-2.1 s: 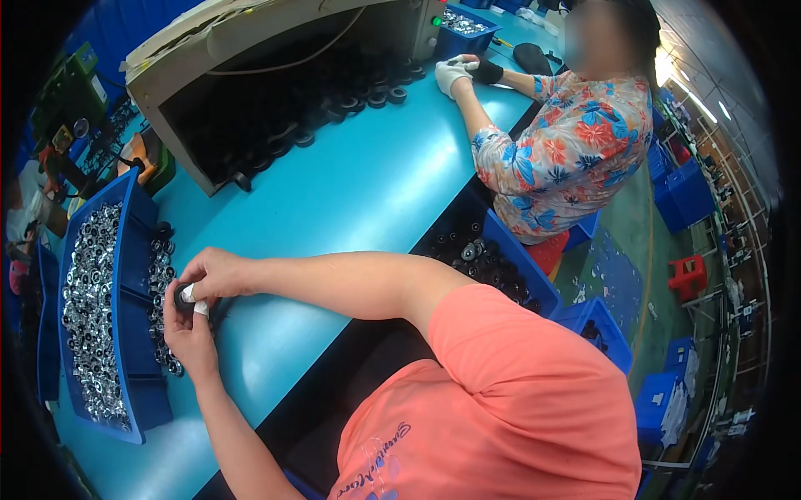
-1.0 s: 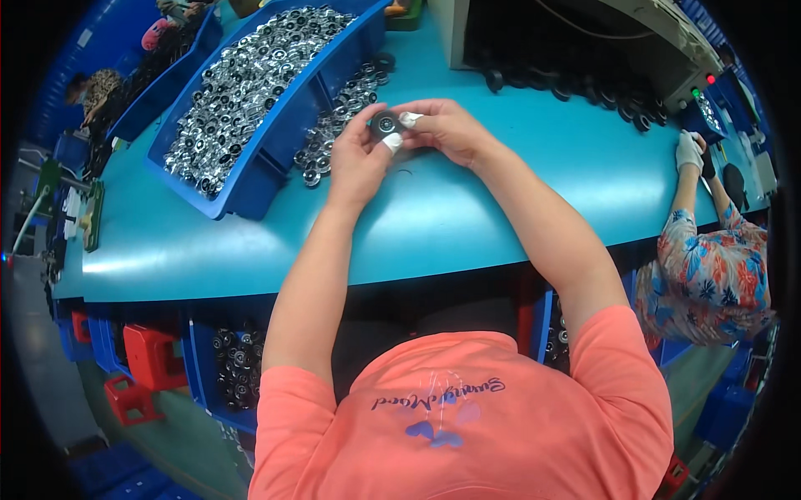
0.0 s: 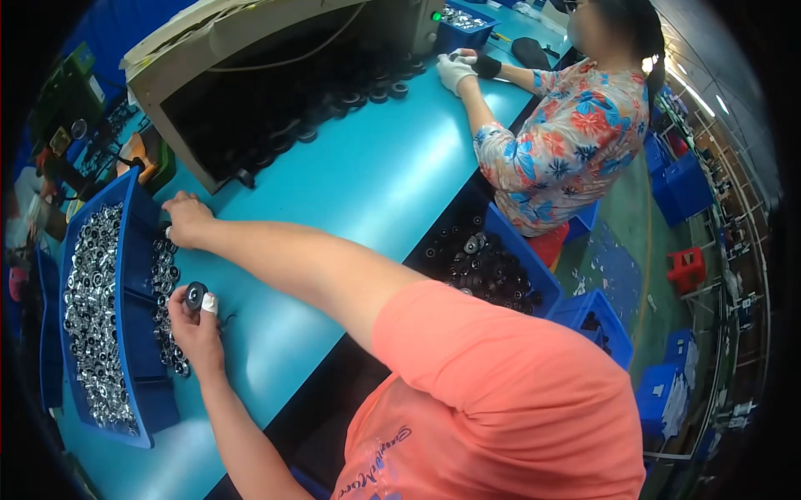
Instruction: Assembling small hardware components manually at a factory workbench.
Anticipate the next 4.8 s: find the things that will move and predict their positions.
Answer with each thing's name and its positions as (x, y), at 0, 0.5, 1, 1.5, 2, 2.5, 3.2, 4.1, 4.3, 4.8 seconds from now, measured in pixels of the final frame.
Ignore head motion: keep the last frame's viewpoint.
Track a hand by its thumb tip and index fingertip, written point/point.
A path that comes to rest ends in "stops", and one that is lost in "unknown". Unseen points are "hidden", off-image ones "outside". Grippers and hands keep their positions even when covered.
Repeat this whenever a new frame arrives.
black wheel with chrome hub: (195, 297) (199, 297) (175, 376) (214, 383) (212, 403) hidden hidden hidden hidden hidden
black rubber tire: (166, 227) (195, 211) (223, 203) (227, 199) (227, 199) (224, 211) (187, 292) (182, 300) stops
left hand: (205, 297)/(192, 288) (210, 298)/(195, 292) (191, 369)/(166, 361) (236, 379)/(199, 370) (233, 405)/(198, 397) outside/(210, 492) (193, 306)/(176, 283) (202, 299)/(178, 284) stops
right hand: (172, 237)/(167, 216) (196, 218)/(204, 215) (226, 213)/(231, 202) (234, 205)/(237, 189) (235, 204)/(235, 192) (230, 215)/(223, 201) (187, 271)/(173, 259) (206, 293)/(196, 285) (208, 295)/(198, 285) (207, 287)/(195, 277)

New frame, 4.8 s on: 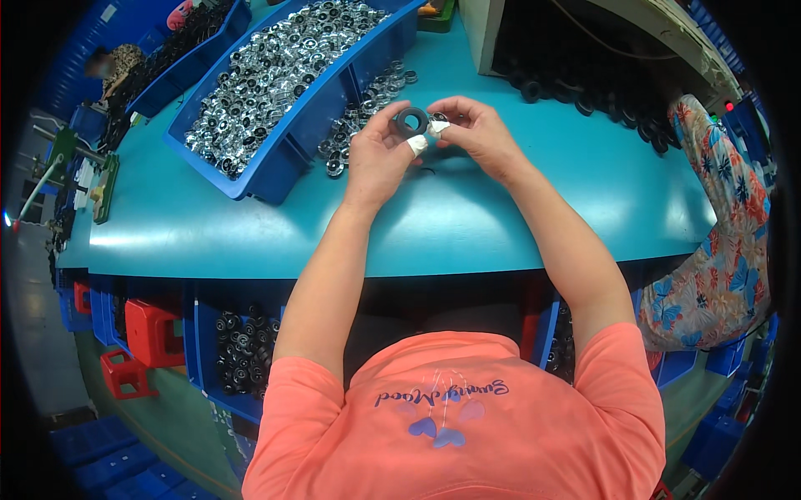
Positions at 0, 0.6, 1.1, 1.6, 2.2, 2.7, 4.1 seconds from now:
chrome wheel hub: (439, 120) (437, 120) (439, 110) (430, 121) (429, 126) (420, 132) (413, 132)
left hand: (423, 140)/(410, 107) (419, 144)/(412, 105) (414, 137)/(405, 103) (425, 140)/(411, 106) (423, 137)/(419, 111) (414, 130)/(415, 112) (407, 128)/(413, 113)
right hand: (437, 132)/(429, 115) (440, 136)/(432, 112) (437, 126)/(436, 100) (432, 131)/(432, 109) (432, 137)/(426, 117) (430, 140)/(414, 124) (419, 140)/(413, 123)

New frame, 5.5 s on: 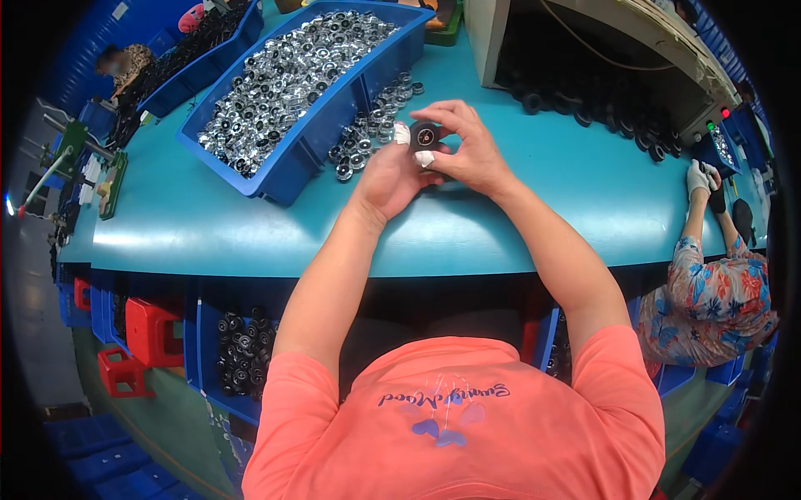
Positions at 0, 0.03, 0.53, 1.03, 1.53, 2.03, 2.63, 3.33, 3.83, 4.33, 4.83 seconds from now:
black rubber tire: (424, 135) (424, 136) (423, 133) (429, 137) (431, 131) (432, 132) (333, 211) hidden hidden hidden hidden
chrome wheel hub: (425, 135) (425, 136) (424, 133) (430, 137) (432, 131) (433, 132) (333, 211) hidden hidden hidden hidden
black rubber tire: hidden hidden hidden hidden hidden hidden hidden (492, 93) (413, 122) (408, 123) (399, 117)
left hand: (402, 130)/(435, 130) (402, 130)/(435, 131) (402, 130)/(433, 137) (414, 132)/(427, 131) (432, 148)/(427, 116) (436, 153)/(428, 118) (345, 232)/(323, 195) (415, 160)/(420, 144) (389, 115)/(415, 103) (384, 121)/(405, 100) (369, 114)/(393, 109)
right hand: (424, 159)/(416, 117) (424, 159)/(415, 118) (422, 158)/(415, 119) (439, 141)/(422, 121) (441, 123)/(428, 116) (444, 119)/(431, 114) (468, 110)/(462, 104) (486, 107)/(500, 81) (448, 119)/(446, 94) (404, 153)/(403, 137) (398, 152)/(402, 130)

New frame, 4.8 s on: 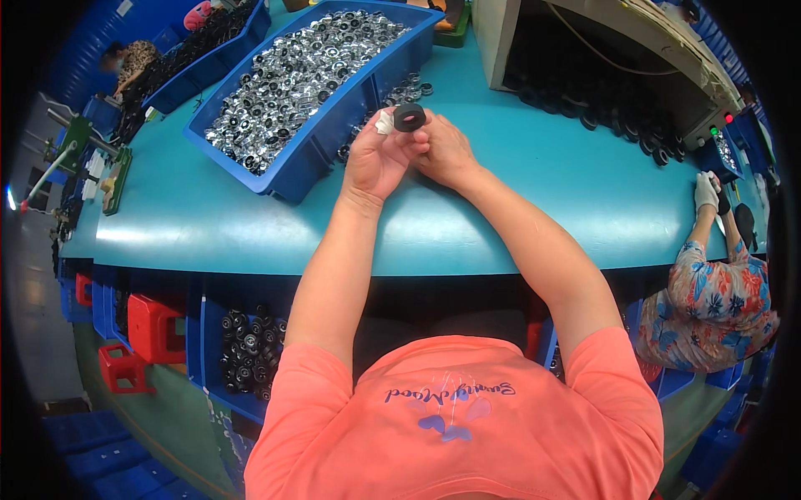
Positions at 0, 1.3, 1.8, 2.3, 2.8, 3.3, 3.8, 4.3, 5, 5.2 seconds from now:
chrome wheel hub: hidden (428, 114) (413, 117) (428, 107) (417, 121) (421, 122) (422, 122) (422, 123) (409, 126) (404, 127)
left hand: (380, 114)/(404, 110) (367, 108)/(395, 114) (380, 111)/(400, 118) (385, 113)/(400, 113) (396, 115)/(409, 113) (408, 116)/(409, 109) (403, 119)/(409, 113) (405, 120)/(409, 111) stops
right hand: (406, 152)/(410, 131) (426, 123)/(434, 106) (421, 129)/(426, 119) (429, 118)/(428, 105) (429, 122)/(422, 112) (426, 131)/(420, 108) (426, 133)/(419, 112) (431, 131)/(425, 113) (423, 137)/(411, 115) (418, 139)/(409, 117)

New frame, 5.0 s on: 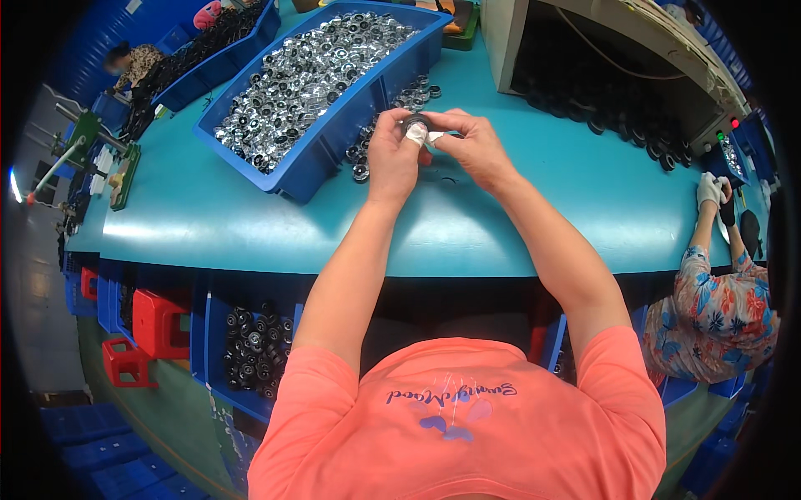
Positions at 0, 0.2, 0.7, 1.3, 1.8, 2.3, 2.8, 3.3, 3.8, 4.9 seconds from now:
black rubber tire: (417, 126) (412, 127) (414, 128) (414, 126) (414, 129) (424, 127) (431, 129) (310, 239) hidden hidden
chrome wheel hub: (418, 129) (414, 129) (415, 131) hidden hidden (424, 127) (431, 129) (310, 239) hidden hidden
left hand: (420, 126)/(416, 117) (418, 126)/(413, 117) (411, 126)/(417, 115) (416, 126)/(418, 110) (419, 131)/(421, 111) (438, 142)/(427, 107) (446, 147)/(437, 115) (329, 242)/(308, 210) (459, 237)/(466, 212) (543, 218)/(561, 209)
right hand: (432, 140)/(420, 118) (427, 141)/(418, 120) (426, 143)/(417, 121) (431, 137)/(420, 119) (433, 133)/(420, 122) (439, 126)/(426, 119) (445, 112)/(429, 121) (471, 92)/(454, 103) (530, 76)/(523, 63) (525, 1)/(528, 2)

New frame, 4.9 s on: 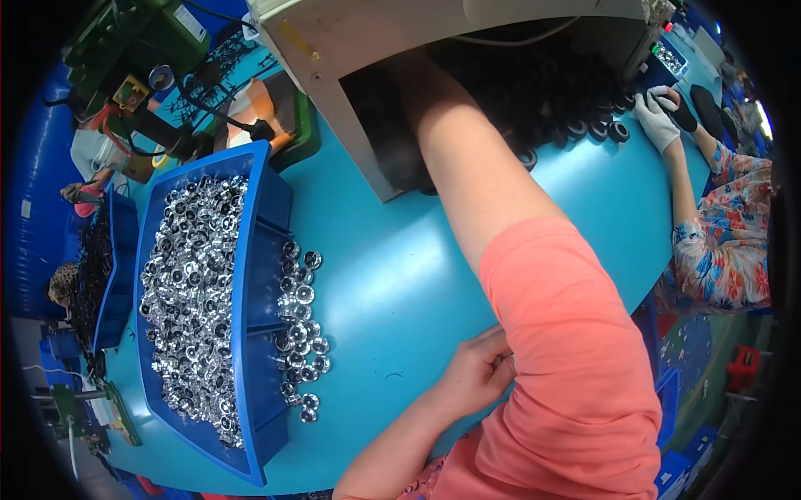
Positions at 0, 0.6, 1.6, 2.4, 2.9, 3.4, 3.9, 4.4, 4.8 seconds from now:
black rubber tire: hidden hidden hidden hidden hidden hidden (389, 335) (357, 378) (368, 373)
left hand: (511, 360)/(527, 342) (519, 355)/(525, 344) (528, 339)/(534, 320) (480, 321)/(487, 301) (425, 349)/(427, 330) (437, 347)/(442, 333) (407, 362)/(362, 329) (377, 392)/(345, 359) (395, 384)/(362, 352)
right hand: (345, 29)/(349, 25) (346, 40)/(353, 32) (376, 117)/(383, 98) (465, 211)/(453, 176) (458, 211)/(443, 191) (431, 82)/(430, 66) (388, 336)/(383, 316) (582, 240)/(585, 206) (605, 211)/(601, 191)

